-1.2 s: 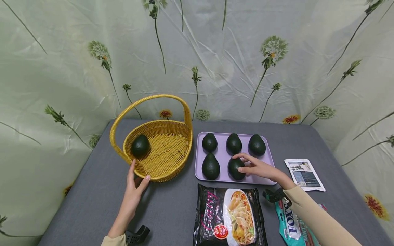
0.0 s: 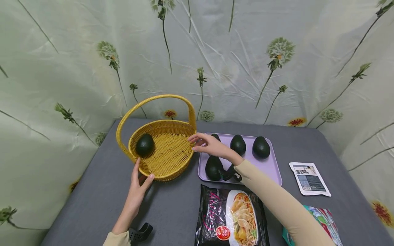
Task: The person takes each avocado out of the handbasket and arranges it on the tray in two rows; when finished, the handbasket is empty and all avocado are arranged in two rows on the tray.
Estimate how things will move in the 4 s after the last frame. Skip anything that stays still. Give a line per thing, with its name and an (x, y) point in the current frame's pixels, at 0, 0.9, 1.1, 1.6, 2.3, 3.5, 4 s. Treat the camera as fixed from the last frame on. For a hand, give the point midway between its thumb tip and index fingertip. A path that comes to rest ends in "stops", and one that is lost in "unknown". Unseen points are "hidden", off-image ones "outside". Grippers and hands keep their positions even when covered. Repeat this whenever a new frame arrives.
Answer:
dark green avocado: (145, 145) (145, 145) (144, 146) (143, 148) (148, 153) (253, 156) (263, 172)
right hand: (189, 145) (145, 144) (141, 144) (136, 149) (140, 152) (252, 153) (263, 169)

